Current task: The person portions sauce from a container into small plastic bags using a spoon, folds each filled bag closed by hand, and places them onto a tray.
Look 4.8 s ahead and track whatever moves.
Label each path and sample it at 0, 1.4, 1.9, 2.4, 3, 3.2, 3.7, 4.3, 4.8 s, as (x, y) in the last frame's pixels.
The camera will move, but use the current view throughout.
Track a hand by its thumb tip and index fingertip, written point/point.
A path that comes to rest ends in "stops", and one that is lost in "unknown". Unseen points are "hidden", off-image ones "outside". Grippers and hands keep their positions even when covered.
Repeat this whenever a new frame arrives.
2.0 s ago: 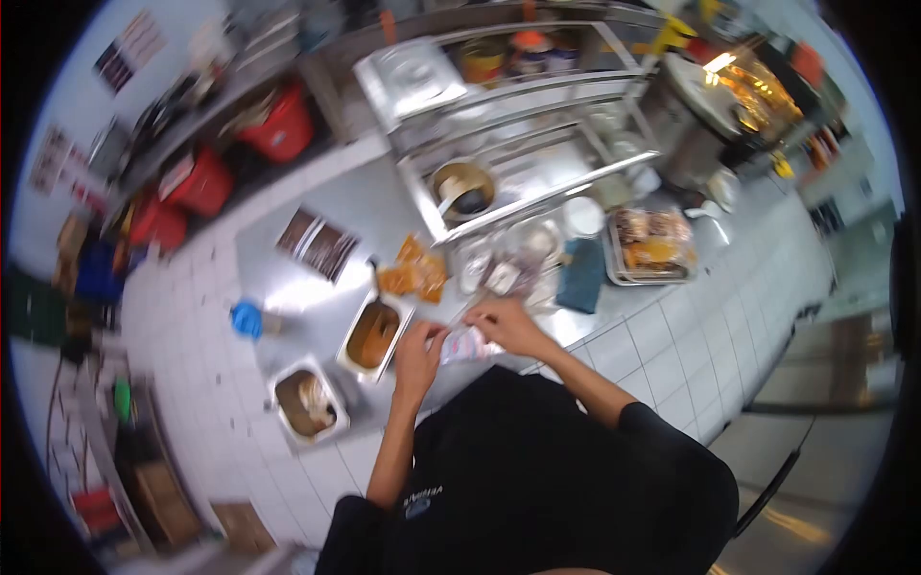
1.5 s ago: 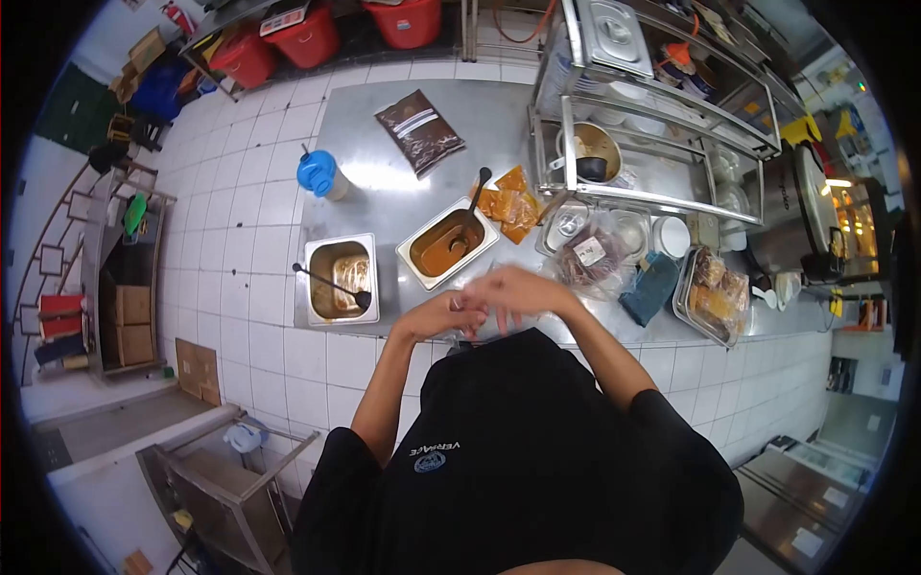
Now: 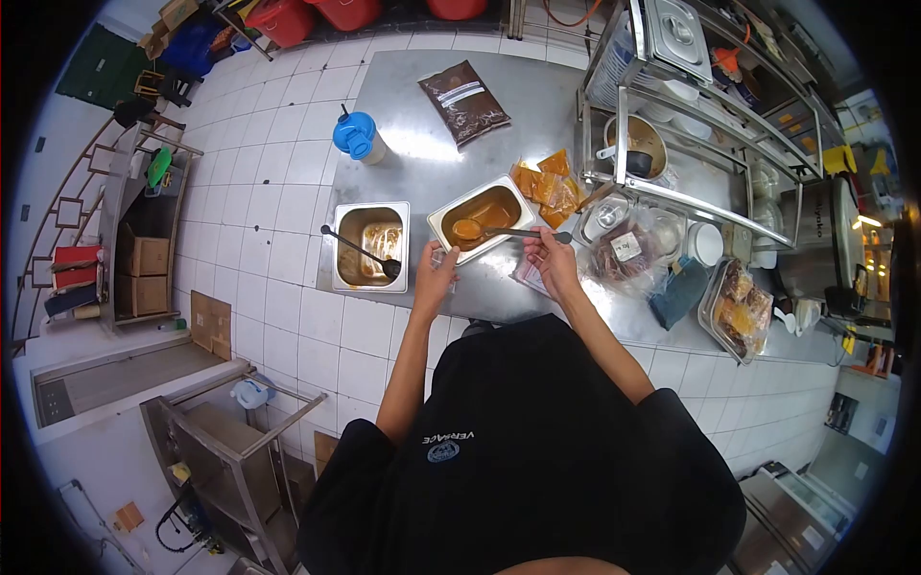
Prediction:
black long-handled spoon: (507, 231) (533, 198) (530, 199) (496, 221) (516, 203) (519, 178) stops
small clear plastic bag: (442, 262) (462, 221) (461, 219) (462, 212) (454, 204) (463, 206) (524, 191) (573, 197) (612, 214)
left hand: (457, 249)/(450, 248) (484, 231)/(460, 193) (486, 229)/(462, 191) (486, 218)/(462, 188) (477, 212)/(446, 179) (488, 212)/(451, 177) (508, 192)/(504, 178) (545, 183)/(547, 180) (588, 199)/(590, 200)
right hand: (546, 228)/(533, 230) (583, 192)/(565, 193) (573, 189)/(558, 190) (515, 245)/(507, 232) (527, 199)/(528, 191) (510, 206)/(537, 167) (547, 187)/(546, 184) (598, 196)/(594, 189) (630, 219)/(628, 213)

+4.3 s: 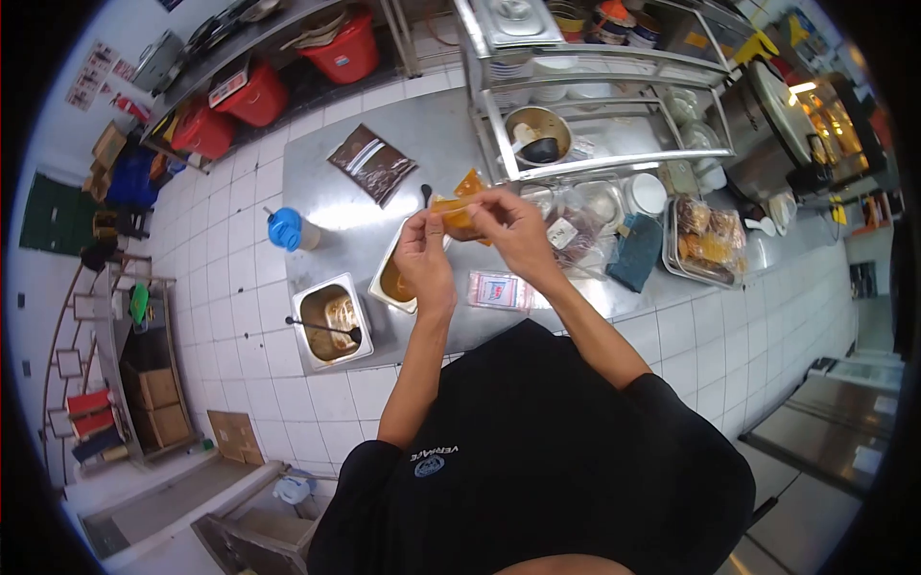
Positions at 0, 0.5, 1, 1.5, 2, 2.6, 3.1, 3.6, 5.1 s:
small clear plastic bag: (458, 217) (502, 215) (540, 217) (565, 212) (589, 213) (615, 237) (624, 254) (650, 253) hidden
left hand: (429, 216)/(433, 211) (474, 212)/(480, 211) (518, 205)/(520, 202) (544, 203)/(546, 198) (567, 201)/(566, 199) (602, 226)/(597, 226) (618, 245)/(615, 244) (645, 241)/(641, 240) (484, 271)/(478, 262)
right hand: (475, 206)/(471, 201) (518, 212)/(516, 207) (549, 217)/(549, 207) (578, 210)/(574, 205) (592, 209)/(589, 201) (629, 236)/(626, 235) (672, 247)/(677, 246) (710, 229)/(715, 228) (611, 233)/(615, 225)

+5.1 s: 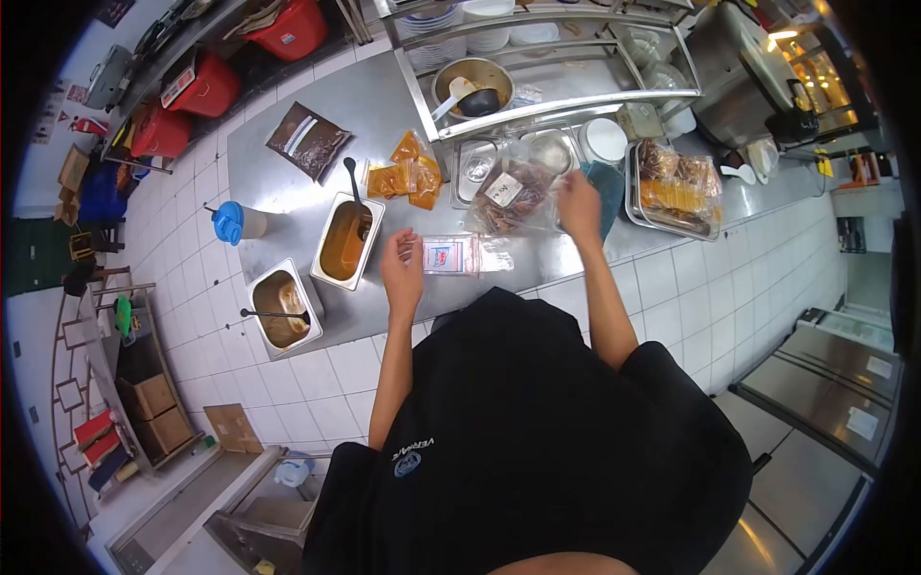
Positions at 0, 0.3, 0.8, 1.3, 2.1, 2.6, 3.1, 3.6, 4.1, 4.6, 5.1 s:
small clear plastic bag: (495, 254) (495, 254) (495, 255) (501, 260) (517, 259) (515, 261) (477, 256) (450, 278) (447, 276) (426, 274) (408, 265)
left hand: (418, 240)/(412, 231) (410, 256)/(404, 247) (439, 274)/(432, 258) (470, 270)/(466, 256) (510, 265)/(499, 252) (497, 256)/(505, 253) (457, 253)/(463, 251) (453, 266)/(455, 269) (446, 281)/(446, 274) (419, 267)/(417, 273) (395, 274)/(400, 262)
right hand: (560, 186)/(564, 177) (582, 215)/(591, 207) (506, 259)/(522, 257) (530, 255)/(532, 250) (537, 257)/(537, 252) (538, 254)/(538, 251) (512, 230)/(522, 219) (459, 253)/(459, 254) (442, 271)/(452, 272) (428, 277)/(426, 262) (414, 249)/(414, 253)

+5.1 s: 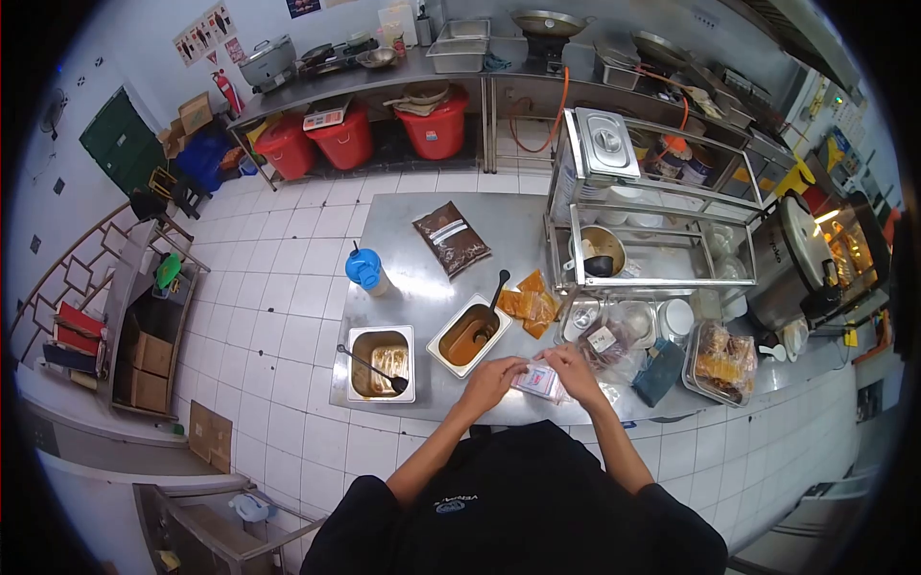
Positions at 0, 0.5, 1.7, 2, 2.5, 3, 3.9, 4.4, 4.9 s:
black long-handled spoon: (492, 305) (492, 305) (486, 314) (496, 345) (511, 343) (496, 346) (509, 320) (518, 309) (516, 306)
small clear plastic bag: (534, 368) (498, 397) (440, 363) (443, 355) (449, 358) (442, 361) (455, 405) (454, 332) (456, 327)
left hand: (521, 371)/(526, 364) (502, 415)/(510, 389) (452, 355)/(450, 354) (457, 347)/(453, 341) (462, 353)/(450, 353) (459, 353)/(452, 354) (468, 402)/(460, 392) (470, 337)/(455, 314) (475, 332)/(458, 308)
right hand: (544, 357)/(538, 361) (515, 384)/(505, 383) (487, 308)/(491, 310) (506, 352)/(501, 344) (532, 340)/(522, 341) (525, 339)/(513, 342) (546, 319)/(532, 320) (560, 302)/(545, 305) (557, 293)/(543, 297)

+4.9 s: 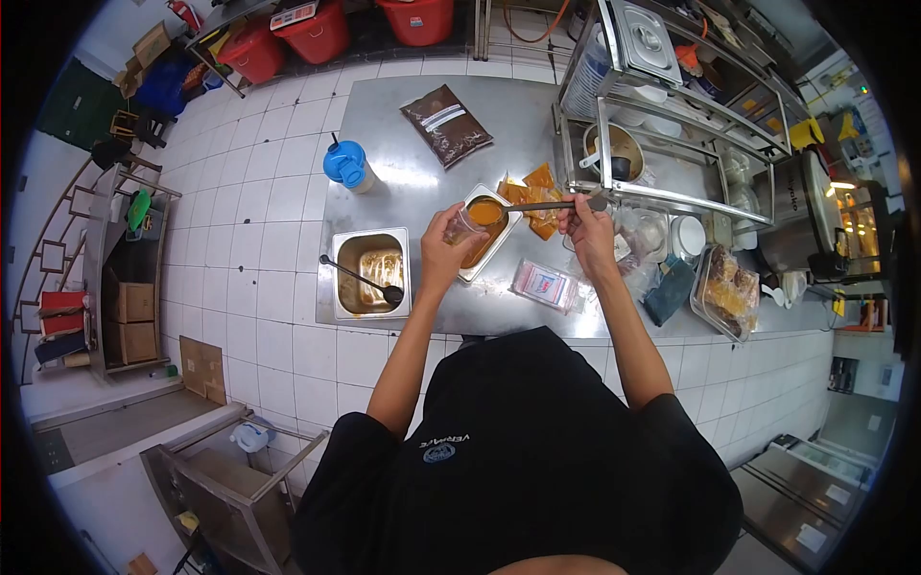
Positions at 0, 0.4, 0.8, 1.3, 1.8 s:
black long-handled spoon: (532, 207) (514, 208) (500, 214) (507, 212) (542, 184)
small clear plastic bag: (462, 230) (467, 219) (460, 212) (446, 206) (546, 210)
left hand: (485, 236)/(464, 207) (489, 225)/(464, 192) (480, 213)/(455, 182) (469, 211)/(434, 177) (553, 225)/(534, 174)
right hand: (583, 196)/(565, 199) (536, 211)/(530, 207) (528, 240)/(516, 225) (520, 205)/(524, 194) (568, 225)/(567, 212)

